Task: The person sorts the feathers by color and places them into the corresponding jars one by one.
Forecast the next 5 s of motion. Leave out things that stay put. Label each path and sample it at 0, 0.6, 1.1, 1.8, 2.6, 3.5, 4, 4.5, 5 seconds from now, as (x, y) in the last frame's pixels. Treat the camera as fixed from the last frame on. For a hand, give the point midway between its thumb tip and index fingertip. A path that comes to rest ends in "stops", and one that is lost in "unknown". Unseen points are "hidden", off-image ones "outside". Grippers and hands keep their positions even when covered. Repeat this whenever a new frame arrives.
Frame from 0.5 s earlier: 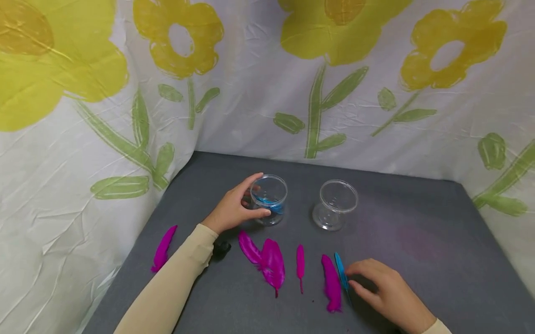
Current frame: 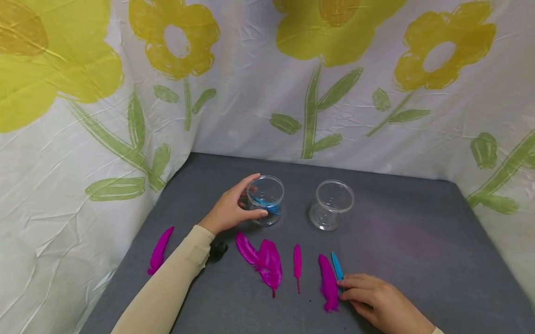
small blue feather: (338, 269) (340, 269) (340, 269) (339, 268) (339, 268) (339, 267) (339, 267) (341, 255) (315, 251)
right hand: (339, 302) (337, 305) (338, 303) (334, 302) (337, 304) (338, 301) (340, 302) (334, 281) (312, 258)

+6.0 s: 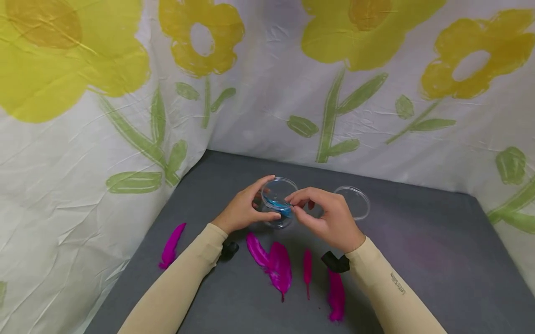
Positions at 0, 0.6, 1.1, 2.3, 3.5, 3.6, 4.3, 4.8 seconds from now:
left hand: (272, 195) (272, 195) (272, 195) (272, 194) (209, 228) (200, 231) (168, 248) (161, 254)
right hand: (288, 209) (277, 198) (273, 193) (307, 208) (351, 195) (350, 197) (345, 201) (343, 202)

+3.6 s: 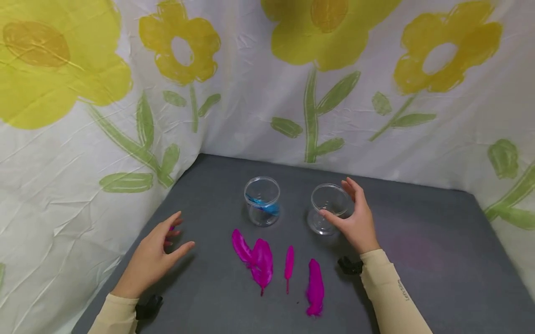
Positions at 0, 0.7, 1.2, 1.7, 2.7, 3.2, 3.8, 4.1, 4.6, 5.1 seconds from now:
slender magenta feather: (171, 228) (171, 228) (163, 239) (163, 238) (170, 232) (198, 207) (259, 188) (281, 188) (310, 191) (321, 198)
left hand: (184, 227) (157, 243) (151, 248) (155, 257) (158, 246) (184, 220) (235, 194) (257, 192) (286, 188) (299, 191)
right hand: (329, 194) (325, 198) (324, 200) (324, 200) (323, 200) (323, 200) (320, 200) stops

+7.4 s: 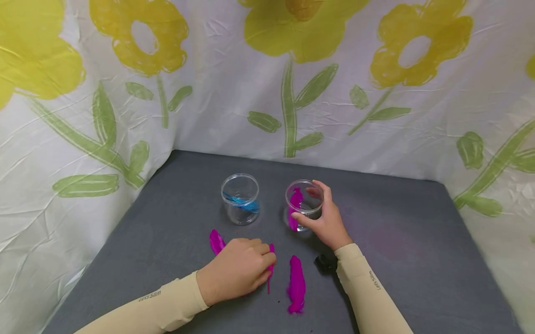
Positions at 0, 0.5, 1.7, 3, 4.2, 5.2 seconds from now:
ragged magenta feather: (296, 284) (296, 284) (300, 277) (289, 262) (295, 199) (303, 194)
left hand: (262, 266) (286, 298) (301, 327) (312, 304) (292, 183) (303, 179)

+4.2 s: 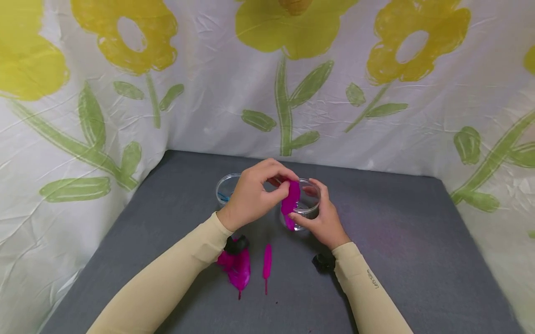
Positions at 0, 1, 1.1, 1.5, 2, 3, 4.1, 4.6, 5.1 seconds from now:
ragged magenta feather: (291, 199) (299, 194) (300, 195) (302, 199) (307, 202) stops
curved magenta feather: (223, 260) (223, 260) (223, 260) (223, 260) (223, 260) (223, 260) (211, 257) stops
left hand: (288, 183) (299, 179) (299, 181) (300, 187) (296, 188) (248, 225) (223, 261) stops

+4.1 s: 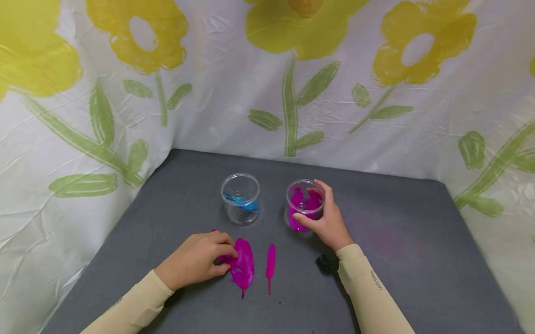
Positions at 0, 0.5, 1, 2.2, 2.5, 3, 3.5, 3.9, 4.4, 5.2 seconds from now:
curved magenta feather: (223, 254) (224, 254) (224, 255) (222, 252) (218, 247) (243, 247) (266, 225) (287, 205) (301, 185) (307, 190)
left hand: (228, 260) (229, 260) (228, 260) (222, 256) (223, 249) (241, 230) (261, 209) (281, 185) (294, 166) (303, 171)

